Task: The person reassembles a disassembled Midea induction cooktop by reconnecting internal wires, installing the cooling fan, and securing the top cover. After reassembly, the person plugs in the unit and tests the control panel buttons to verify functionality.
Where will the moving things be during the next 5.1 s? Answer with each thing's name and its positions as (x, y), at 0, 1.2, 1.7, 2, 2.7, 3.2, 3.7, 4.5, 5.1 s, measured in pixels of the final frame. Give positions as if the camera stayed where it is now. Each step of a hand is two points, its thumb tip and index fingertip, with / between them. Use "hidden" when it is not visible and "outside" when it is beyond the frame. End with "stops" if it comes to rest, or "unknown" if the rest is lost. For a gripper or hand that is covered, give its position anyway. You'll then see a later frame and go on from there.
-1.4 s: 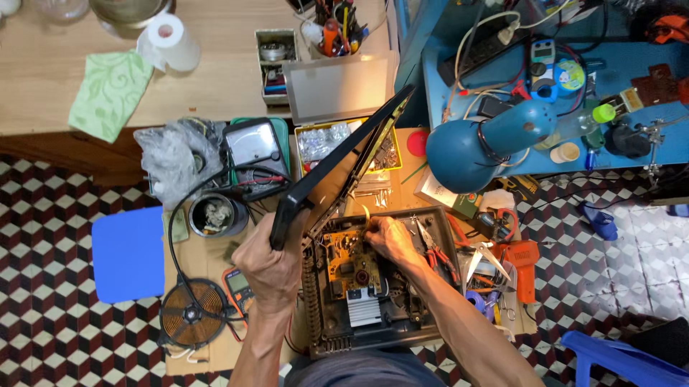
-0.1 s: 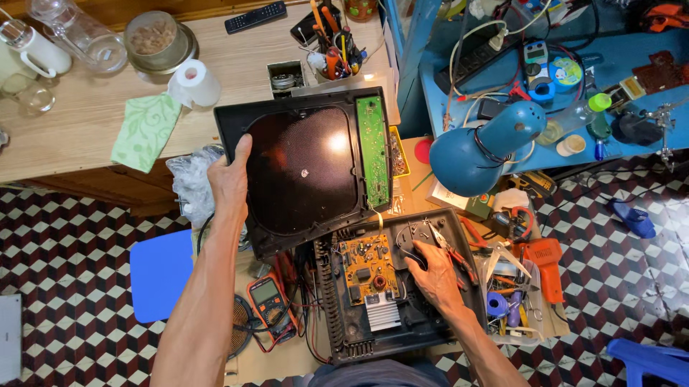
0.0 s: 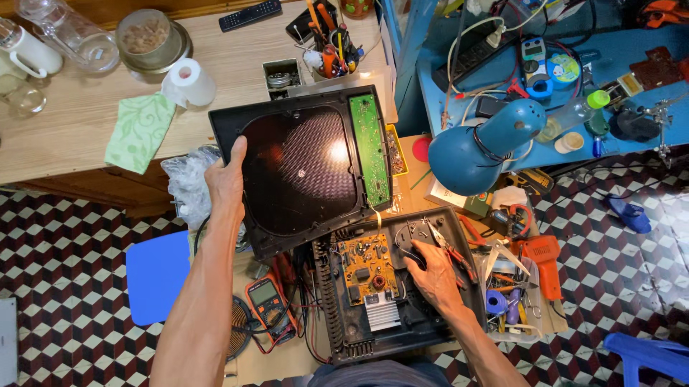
black Midea cooktop top cover: (301, 170) (326, 167) stops
black power cord with plug: (198, 233) (198, 233) (198, 233) (198, 233) (198, 233) (198, 233) (198, 233) (198, 233) (83, 333)
red-handled pliers: (449, 250) (449, 250) (450, 253) (437, 240) (518, 298) hidden hidden hidden hidden
small dark hand tool: (413, 257) (490, 290) hidden hidden hidden hidden hidden hidden hidden
left hand: (242, 140)/(243, 165) (267, 151)/(263, 156) (250, 223)/(240, 214) (302, 329)/(293, 324) (320, 343)/(322, 338) (324, 352)/(324, 346) outside (283, 279)/(275, 273) (210, 322)/(212, 315)
right hand: (408, 260)/(415, 241) (493, 284)/(498, 278) (465, 264)/(470, 254) (435, 244)/(443, 237) (522, 271)/(524, 272) (504, 272)/(505, 266) (455, 299)/(455, 290) (390, 354)/(396, 342) (327, 364)/(322, 345)

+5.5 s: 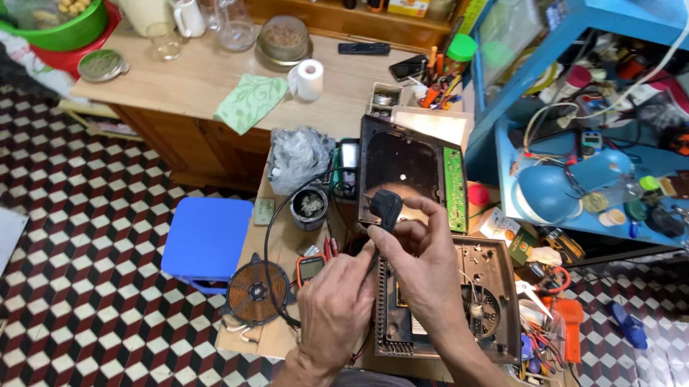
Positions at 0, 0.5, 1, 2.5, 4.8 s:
black power cord with plug: (371, 231) (475, 295) (459, 192) (484, 152) (491, 165)
left hand: (378, 273)/(372, 239) (308, 229)/(314, 211) (379, 120)/(380, 106) (447, 124)/(440, 114) (349, 296)/(348, 296)
right hand: (377, 228)/(402, 198) outside outside (545, 129)/(542, 114) (647, 241)/(647, 232)

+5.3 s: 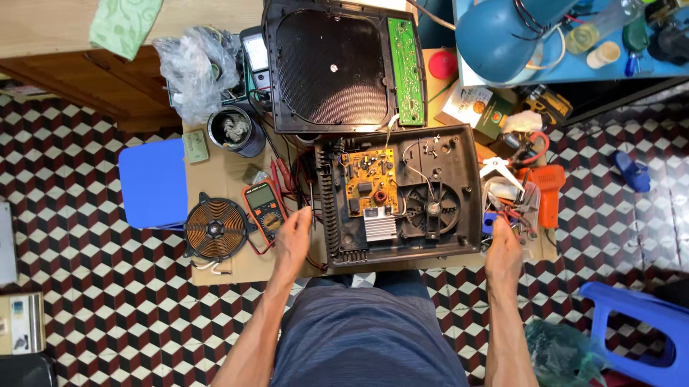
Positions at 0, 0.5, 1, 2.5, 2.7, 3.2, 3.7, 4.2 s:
left hand: (305, 209)/(308, 209) (323, 221)/(322, 230) (321, 220)/(317, 234) (362, 193)/(312, 187) (367, 192)/(312, 185) (363, 187)/(308, 179) (288, 136)/(272, 127) (265, 68)/(251, 65)
right hand: (500, 221)/(491, 220) (485, 218)/(480, 218) (486, 219)/(478, 220) (484, 225)/(478, 223) (483, 226)/(479, 222) (478, 220)/(478, 216) (484, 205)/(477, 204) (480, 211)/(477, 210)

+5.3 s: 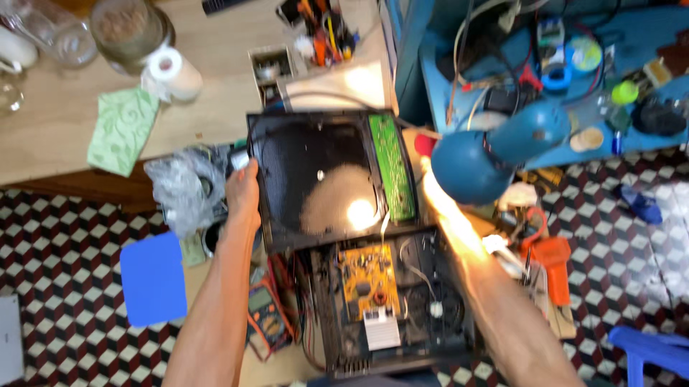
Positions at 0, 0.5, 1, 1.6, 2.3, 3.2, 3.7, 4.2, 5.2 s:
black Midea cooktop top cover: (328, 176) (331, 175) (332, 175) (337, 191) (323, 208) (291, 222) (295, 216) (288, 200) (282, 234)
cooktop base with circuit board and fan: (396, 301) (396, 301) (396, 301) (396, 301) (396, 301) (412, 307) (411, 290) (404, 271) (374, 324)
left hand: (251, 162)/(257, 166) (250, 155)/(256, 165) (243, 150)/(244, 145) (247, 154)/(245, 142) (218, 192)/(225, 187) (184, 266)/(184, 249) (188, 263)/(188, 246) (175, 251)/(193, 232) (159, 269)/(187, 277)
right hand: (417, 155)/(410, 160) (411, 141)/(405, 147) (416, 146)/(410, 147) (431, 179)/(427, 178) (436, 200)/(424, 181) (502, 280)/(494, 290) (483, 278)/(478, 277) (477, 231)/(479, 241) (445, 115)/(421, 118)

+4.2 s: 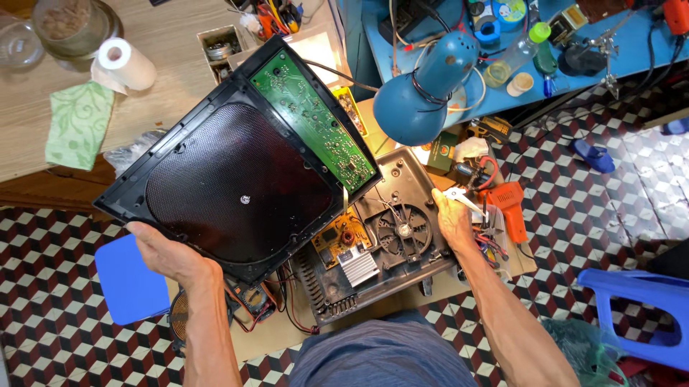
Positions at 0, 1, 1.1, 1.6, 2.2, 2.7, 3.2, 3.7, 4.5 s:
black Midea cooktop top cover: (243, 172) (238, 201) (224, 204) (252, 245) (312, 270) (339, 263) (360, 242) (359, 234) (367, 235)
cooktop base with circuit board and fan: (371, 239) (327, 273) (327, 273) (327, 273) (327, 273) hidden hidden hidden hidden
left hand: (129, 227)/(151, 212) (112, 244)/(145, 252) (113, 245)/(146, 250) (93, 312)/(147, 260) (205, 346)/(192, 287) (254, 334)/(229, 289) (292, 278)/(281, 274) (298, 268)/(288, 261) (303, 267)/(293, 260)
right hand: (436, 193)/(440, 204) (368, 62)/(355, 74) (358, 51)/(336, 87) (424, 124)/(374, 172) (491, 215)/(442, 254) (429, 248)/(425, 214) (446, 231)/(443, 204) (446, 221)/(438, 203) (443, 229)/(445, 206)

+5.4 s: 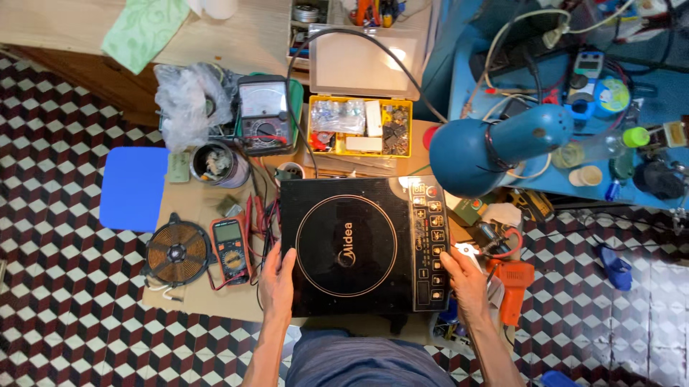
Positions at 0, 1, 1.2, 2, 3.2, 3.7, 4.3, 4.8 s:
black Midea cooktop top cover: (363, 246) (368, 226) (371, 221) (369, 217) stops
left hand: (290, 252)/(281, 240) (323, 176)/(314, 166) (329, 173)/(316, 162) (351, 309)/(343, 299) (375, 317)/(362, 293) (375, 313)/(361, 288) stops
right hand: (446, 258)/(443, 247) (430, 292)/(417, 290) (427, 286)/(413, 288) (427, 280)/(413, 284) (455, 248)/(451, 232) (459, 245)/(456, 231) (463, 247)/(459, 231) (474, 245)/(461, 232)

